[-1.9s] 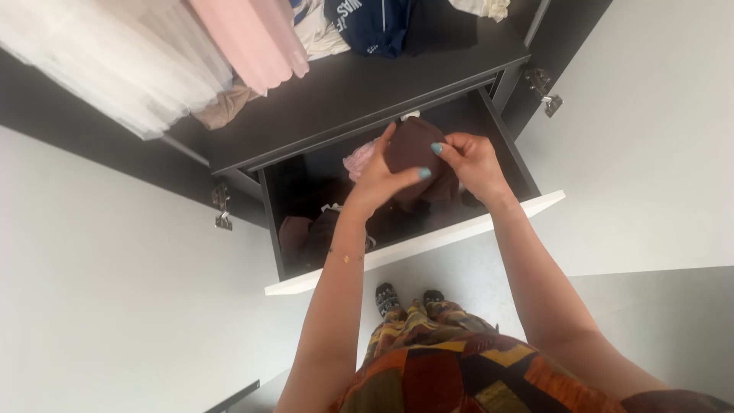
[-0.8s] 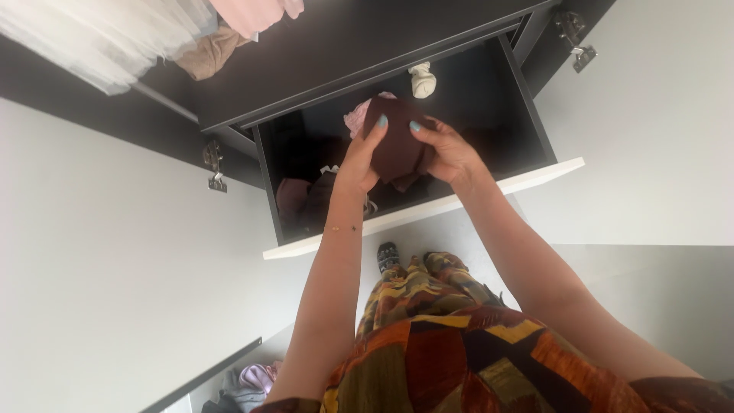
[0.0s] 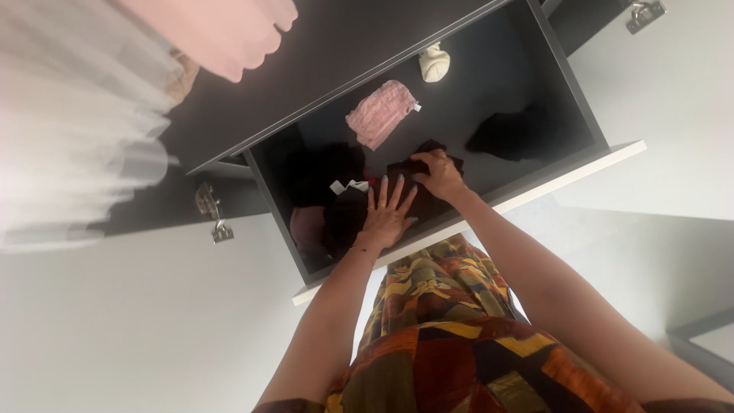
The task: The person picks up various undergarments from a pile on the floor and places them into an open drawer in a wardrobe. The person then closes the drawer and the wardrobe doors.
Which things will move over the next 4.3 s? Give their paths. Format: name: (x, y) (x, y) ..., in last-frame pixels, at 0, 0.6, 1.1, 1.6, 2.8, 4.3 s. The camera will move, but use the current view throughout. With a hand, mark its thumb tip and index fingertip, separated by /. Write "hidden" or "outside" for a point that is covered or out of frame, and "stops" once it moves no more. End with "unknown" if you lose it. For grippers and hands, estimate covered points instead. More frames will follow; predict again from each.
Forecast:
left hand: (411, 218)/(415, 189) (410, 213)/(417, 184) (396, 226)/(406, 205) (401, 227)/(409, 196) outside outside
right hand: (418, 174)/(412, 156) (422, 195)/(414, 155) (419, 207)/(400, 170) (418, 205)/(413, 162) outside outside

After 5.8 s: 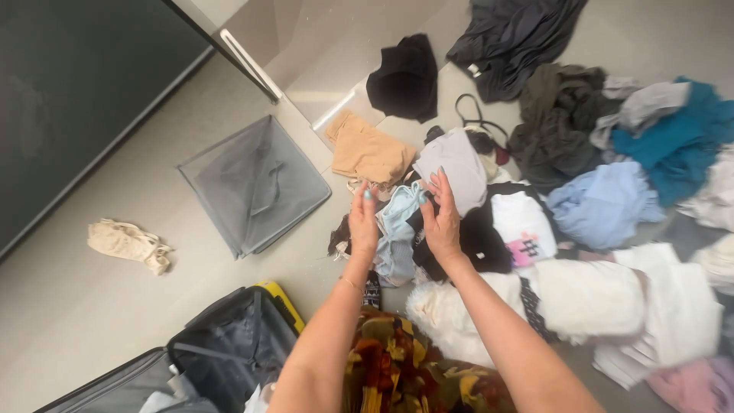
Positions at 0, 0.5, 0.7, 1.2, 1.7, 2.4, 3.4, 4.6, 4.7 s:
peach lace bra: hidden (365, 194) (368, 195) (374, 196) (374, 199) (328, 180) (360, 163) (369, 148) (380, 150)
cream underwear: hidden hidden hidden hidden hidden (360, 192) (392, 178) (375, 153) hidden
light grey undergarment: (454, 168) (454, 168) (454, 168) (454, 168) (454, 168) (454, 168) (454, 168) (400, 158) (405, 164)
beige padded bra: hidden hidden hidden (421, 196) (421, 196) (421, 196) (421, 196) (421, 196) (432, 179)
left hand: (366, 193)/(365, 178) (348, 185)/(345, 176) (365, 184)/(362, 174) (381, 207)/(370, 195) (378, 211)/(372, 201) (336, 189)/(333, 178) (376, 181)/(371, 166) (388, 166)/(373, 156) (384, 170)/(377, 166)
right hand: (424, 198)/(441, 172) (372, 212)/(367, 198) (377, 211)/(374, 189) (367, 236)/(366, 234) (368, 239)/(365, 236) (375, 207)/(396, 186) (428, 206)/(436, 174) (428, 168)/(456, 139) (424, 179)/(455, 144)

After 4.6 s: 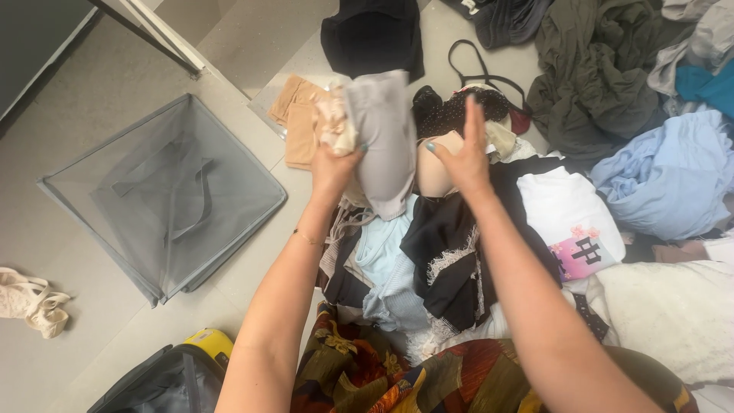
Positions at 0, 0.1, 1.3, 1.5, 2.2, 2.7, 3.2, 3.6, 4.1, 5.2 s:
peach lace bra: (331, 118) (350, 122) (366, 139) (366, 138) (392, 64) (496, 28) hidden hidden hidden hidden
light grey undergarment: (383, 138) (391, 145) (394, 163) (396, 160) hidden hidden hidden hidden hidden hidden
beige padded bra: (437, 164) (434, 164) (431, 176) (431, 176) (449, 133) (543, 109) outside hidden hidden hidden
black polka-dot underwear: (456, 110) (456, 110) (444, 138) (445, 142) (515, 46) outside hidden hidden hidden hidden
red bra with black straps: (518, 118) (518, 118) (487, 131) (481, 152) hidden hidden hidden hidden hidden hidden
left hand: (367, 149)/(342, 137) (361, 157)/(350, 152) (363, 171)/(356, 168) (360, 172)/(356, 171) (389, 114)/(380, 115) (492, 93)/(479, 84) unknown
right hand: (429, 145)/(472, 93) (423, 164)/(466, 105) (427, 175)/(441, 156) (428, 178)/(437, 158) (460, 124)/(476, 97) (529, 87)/(554, 52) outside unknown

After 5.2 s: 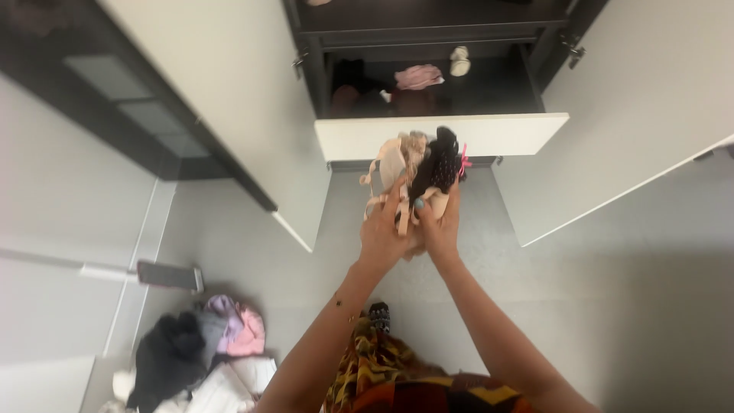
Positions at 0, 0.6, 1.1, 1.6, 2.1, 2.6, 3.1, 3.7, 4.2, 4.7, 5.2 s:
peach lace bra: (396, 164) (493, 9) (484, 11) (458, 74) (467, 67) (475, 86) stops
light grey undergarment: hidden hidden (489, 95) (482, 133) (490, 124) stops
beige padded bra: (427, 212) (511, 55) (504, 37) (485, 83) (494, 74) (499, 62) (486, 25) (423, 53) (408, 89) (411, 79) (412, 82)
black polka-dot underwear: (440, 162) (523, 42) (509, 29) (491, 74) (496, 66) (502, 68) (502, 68) (502, 68) (502, 68) (502, 68) (497, 75)
left hand: (412, 217)/(406, 175) (494, 74)/(481, 42) (501, 40)/(475, 33) (479, 87)/(451, 92) (474, 73)/(442, 85) (488, 64)/(476, 77) (449, 86)/(433, 67) (398, 97)/(391, 89) (431, 103)/(417, 100) (438, 94)/(429, 83) (496, 95)/(485, 77)
right hand: (416, 193)/(457, 160) (502, 43)/(546, 24) (496, 38)/(522, 23) (485, 87)/(496, 70) (494, 78)/(515, 65) (497, 68)/(501, 70) (489, 32)/(491, 29) (434, 48)/(429, 55) (411, 93)/(417, 99) (486, 80)/(495, 57) (500, 80)/(507, 77)

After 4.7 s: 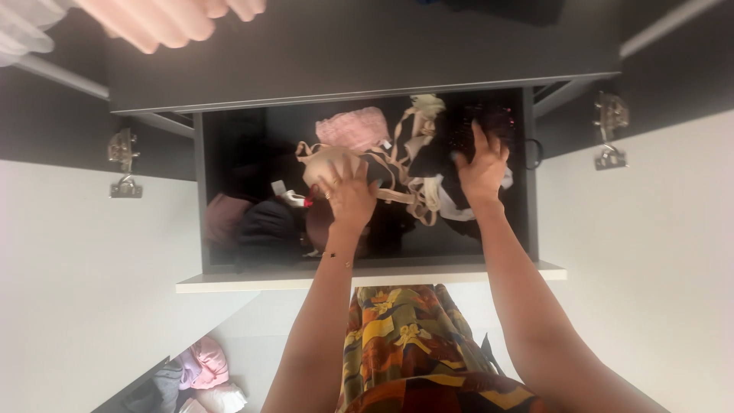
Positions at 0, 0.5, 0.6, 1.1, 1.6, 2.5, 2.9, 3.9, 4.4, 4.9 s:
black polka-dot underwear: (487, 128) (479, 141) (479, 137) (455, 153) (476, 192) (418, 159) (402, 151) (402, 180) (397, 190) (358, 133)
left hand: (378, 185)/(365, 161) (471, 188)/(456, 154) (455, 179)/(448, 164) (446, 131)/(445, 137) (491, 155)/(487, 132) (343, 176)/(317, 178) (316, 163)/(310, 163) (395, 186)/(395, 155) (397, 189)/(398, 177) (342, 125)/(339, 134)
right hand: (459, 158)/(476, 126) (481, 160)/(494, 148) (488, 155)/(494, 149) (478, 171)/(476, 143) (484, 135)/(488, 143) (527, 107)/(522, 106) (486, 129)/(496, 129) (400, 177)/(389, 153) (417, 155)/(404, 135) (424, 159)/(422, 141)

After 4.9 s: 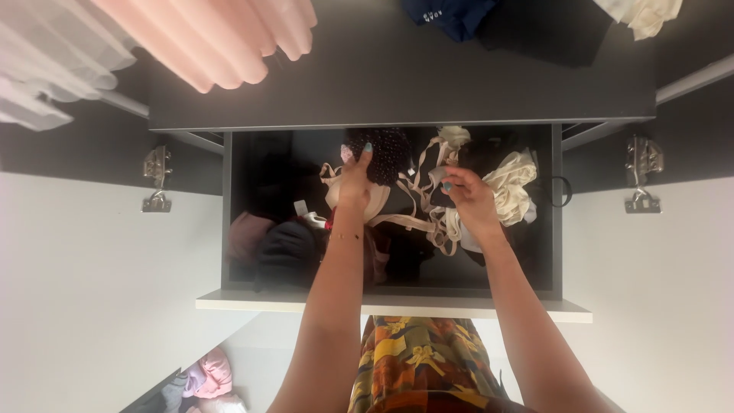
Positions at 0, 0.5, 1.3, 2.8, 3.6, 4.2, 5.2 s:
cream underwear: (512, 187) (512, 187) (538, 196) (456, 222) (487, 203) (481, 213) (494, 209)
left hand: (366, 147)/(361, 154) (408, 190)/(406, 157) (511, 222)/(503, 167) (391, 195)/(389, 199) (428, 233)/(417, 211) (463, 171)/(463, 168) (464, 179)/(475, 170)
right hand: (448, 187)/(446, 168) (420, 187)/(412, 168) (589, 168)/(573, 163) (505, 249)/(511, 220) (543, 183)/(540, 172) (521, 195)/(506, 181) (520, 171)/(520, 146)

